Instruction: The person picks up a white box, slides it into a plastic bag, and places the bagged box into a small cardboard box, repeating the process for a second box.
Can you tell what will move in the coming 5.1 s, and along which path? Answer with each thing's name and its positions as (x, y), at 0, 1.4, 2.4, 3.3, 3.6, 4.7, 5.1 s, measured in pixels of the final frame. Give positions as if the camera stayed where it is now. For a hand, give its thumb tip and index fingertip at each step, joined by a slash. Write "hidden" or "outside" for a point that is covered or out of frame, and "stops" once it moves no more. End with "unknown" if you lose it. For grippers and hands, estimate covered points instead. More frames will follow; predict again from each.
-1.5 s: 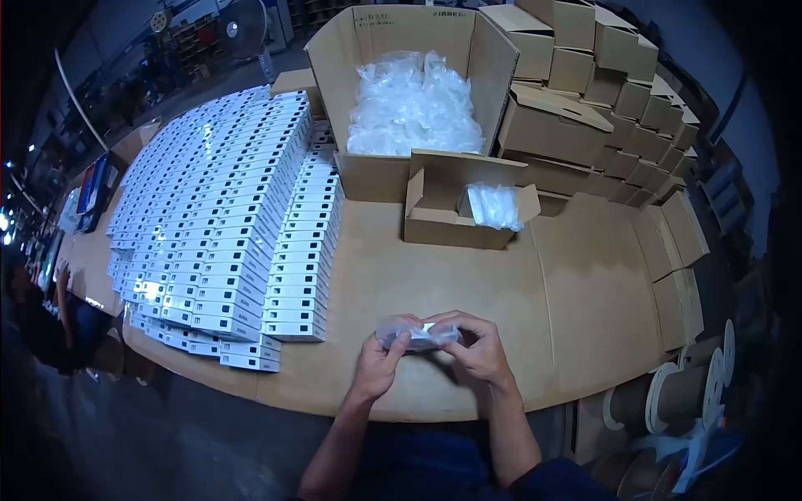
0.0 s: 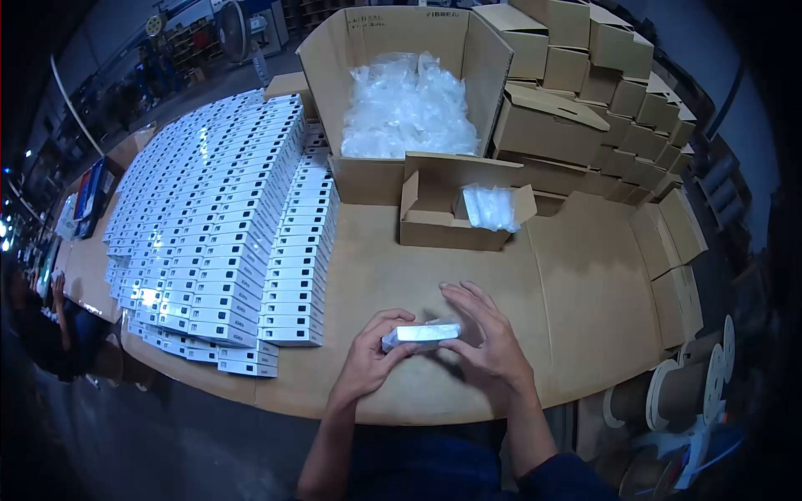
white box in a clear plastic bag: (424, 334) (461, 190) (457, 204) stops
small white box with logo: (291, 339) (291, 339) (291, 339) (322, 362) (388, 297) (438, 130) (444, 171)
clear plastic bag: hidden hidden hidden hidden hidden (395, 137) (427, 184)
left hand: (413, 347)/(417, 329) (434, 271)/(449, 234) (408, 312)/(408, 276) (316, 388)/(311, 365) (384, 331)/(385, 307) (387, 122)/(383, 119) (350, 141)/(363, 149)
right hand: (443, 345)/(442, 301) (465, 209)/(474, 203) (441, 241)/(454, 199) (365, 337)/(342, 300) (401, 290)/(387, 252) (402, 142)/(416, 131) (446, 183)/(440, 180)

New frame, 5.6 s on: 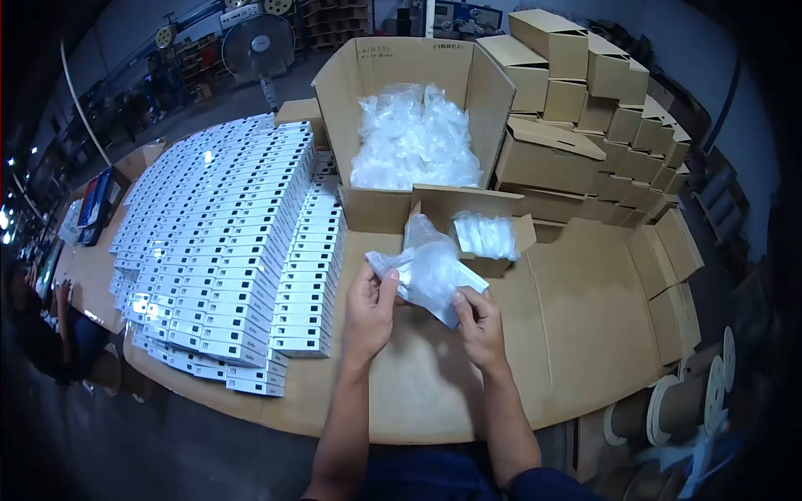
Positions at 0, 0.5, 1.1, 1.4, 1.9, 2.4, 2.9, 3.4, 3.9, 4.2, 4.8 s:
small white box with logo: (454, 288) (437, 322) (446, 324) (466, 313) (457, 323) (450, 329) (469, 333) (461, 340) (455, 328) (426, 347) (426, 352)
clear plastic bag: (424, 266) (409, 309) (408, 330) (425, 337) (410, 326) (419, 353) (412, 349) (407, 346) (425, 368) (416, 370) (424, 375)
left hand: (398, 275)/(402, 268) (387, 312)/(386, 298) (371, 318)/(384, 324) (402, 337)/(406, 335) (376, 336)/(386, 335) (420, 329)/(410, 331) (333, 302)/(341, 297) (429, 372)/(417, 344) (425, 382)/(416, 360) (424, 383)/(412, 354) (404, 366)/(412, 352)
right hand: (454, 296)/(445, 298) (398, 362)/(432, 316) (428, 338)/(438, 346) (441, 334)/(465, 345) (432, 352)/(444, 349) (431, 361)/(443, 356) (457, 357)/(458, 359) (447, 366)/(448, 363) (474, 344)/(506, 328) (446, 349)/(464, 337) (435, 339)/(440, 326)

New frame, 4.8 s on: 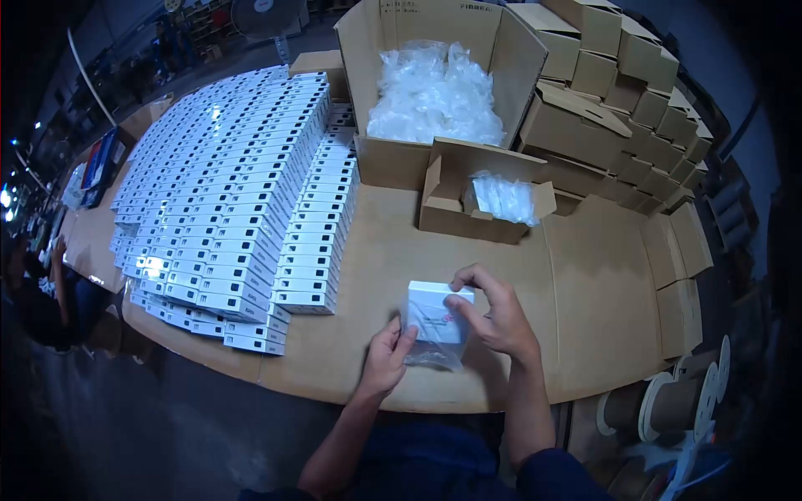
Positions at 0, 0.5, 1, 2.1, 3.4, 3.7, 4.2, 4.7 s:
small white box with logo: (439, 313) (424, 306) (420, 326) (421, 316) (424, 325) (426, 328) (444, 257) (471, 182)
clear plastic bag: (435, 338) (422, 329) (420, 321) (419, 311) (421, 324) (425, 328) (443, 257) (471, 182)
left hand: (413, 327)/(422, 312) (390, 318)/(402, 301) (381, 314)/(396, 296) (392, 307)/(400, 306) (401, 317)/(391, 285) (412, 336)/(419, 318) (428, 266)/(423, 239) (428, 241)/(423, 196)
right hand: (451, 299)/(457, 285) (453, 315)/(455, 309) (456, 322)/(457, 319) (457, 320)/(464, 301) (434, 336)/(432, 314) (445, 334)/(439, 309) (470, 273)/(469, 260) (481, 205)/(486, 200)

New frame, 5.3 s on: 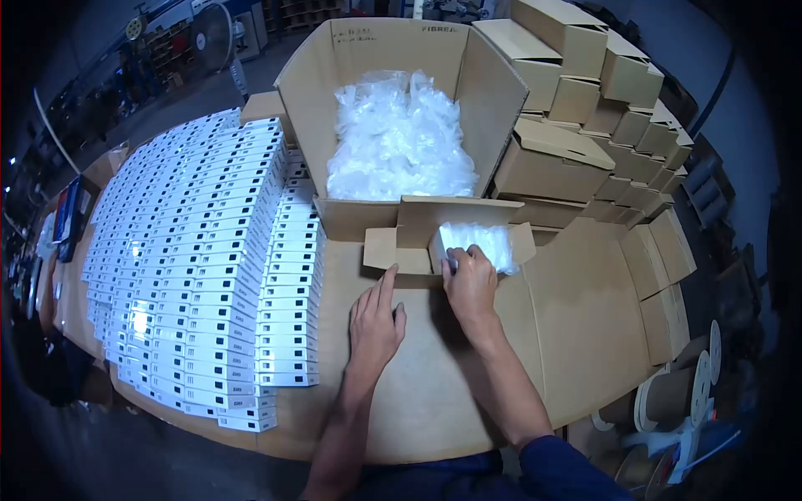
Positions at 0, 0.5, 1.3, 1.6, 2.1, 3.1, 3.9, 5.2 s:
small white box with logo: (286, 380) (286, 380) (313, 401) (373, 348) (455, 152) (442, 160) (419, 316) (457, 349)
clear plastic bag: hidden hidden hidden hidden hidden (397, 184) (393, 350) (410, 370)
left hand: (401, 308)/(392, 267) (351, 411)/(339, 386) (317, 429)/(312, 412) (376, 387)/(388, 373) (375, 159)/(383, 135) (387, 191)/(375, 211) (355, 360)/(353, 379) (373, 379)/(355, 358)
right hand: (447, 263)/(452, 255) (391, 328)/(377, 302) (358, 379)/(323, 352) (413, 361)/(385, 326) (475, 156)/(466, 153) (397, 219)/(424, 185) (404, 369)/(412, 353) (432, 394)/(446, 389)

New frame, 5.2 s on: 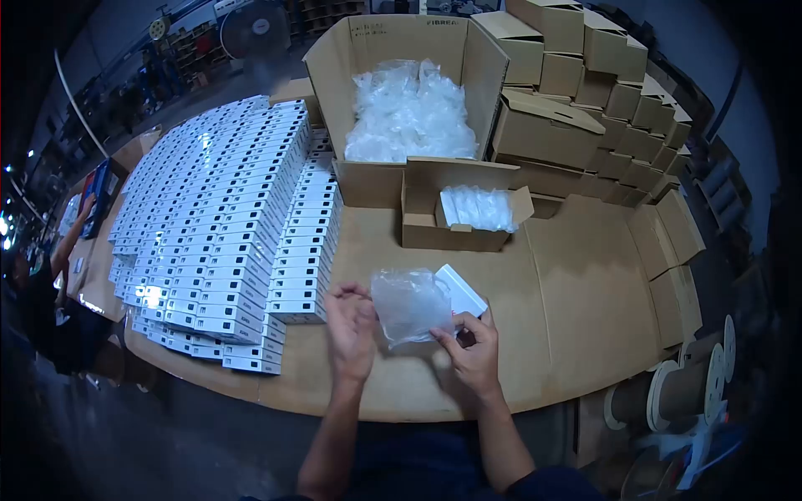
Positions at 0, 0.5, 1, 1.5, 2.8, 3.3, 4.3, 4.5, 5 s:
small white box with logo: (457, 294) (439, 307) (446, 298) (424, 291) (409, 326) (391, 320) (409, 336) (411, 336) (406, 329)
clear plastic bag: (410, 307) (405, 326) (402, 328) (416, 347) (410, 361) (398, 348) (409, 334) (411, 334) (404, 325)
left hand: (371, 303)/(358, 287) (373, 325)/(377, 325) (413, 350)/(395, 320) (416, 361)/(401, 331) (381, 341)/(397, 333) (360, 330)/(377, 316) (399, 334)/(390, 304) (390, 330)/(399, 322) (376, 320)/(385, 318)
right hand: (430, 333)/(444, 329) (428, 337)/(428, 338) (451, 323)/(446, 314) (448, 303)/(478, 286) (416, 306)/(426, 299) (421, 332)/(422, 324) (441, 318)/(443, 316) (440, 320)/(443, 318) (423, 347)/(414, 334)

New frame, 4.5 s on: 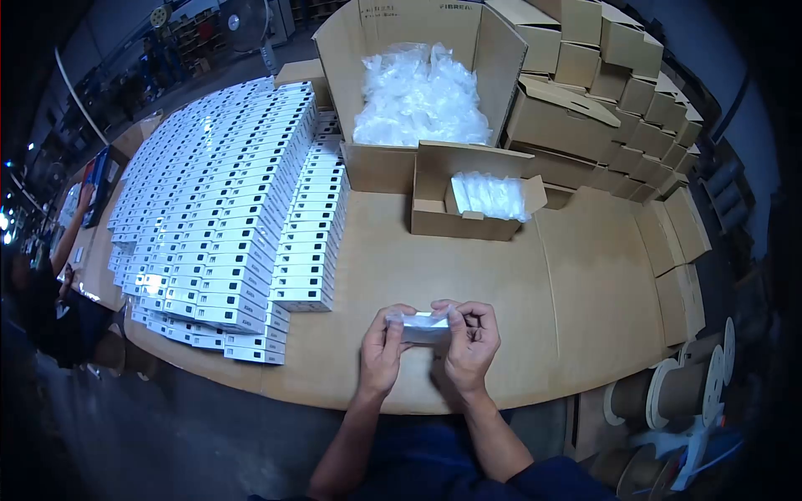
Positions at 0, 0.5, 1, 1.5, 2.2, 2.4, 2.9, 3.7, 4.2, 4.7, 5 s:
small white box with logo: (422, 327) (417, 319) (419, 327) (414, 315) (450, 177) (451, 184) (454, 189) (447, 193) stops
clear plastic bag: (422, 324) (415, 316) (415, 325) (414, 315) (450, 177) (451, 184) (454, 189) (447, 193) stops
small white box with logo: (301, 301) (301, 301) (301, 301) (301, 301) (301, 301) (301, 301) (301, 301) (304, 298) (321, 321) (437, 243) (486, 125)
left hand: (399, 321)/(409, 311) (385, 309)/(394, 308) (380, 315)/(384, 289) (401, 319)/(406, 301) (422, 251)/(416, 206) (421, 253)/(414, 208) (421, 257)/(412, 210) (323, 338)/(300, 303) (319, 347)/(318, 326) (432, 284)/(434, 254) (420, 109)/(426, 97)
right hand: (452, 311)/(455, 309) (434, 339)/(425, 324) (429, 337)/(428, 314) (445, 324)/(436, 301) (462, 202)/(467, 190) (454, 203)/(462, 199) (453, 207)/(456, 208) (354, 305)/(318, 282) (363, 307)/(335, 269) (448, 241)/(433, 233) (488, 134)/(473, 126)

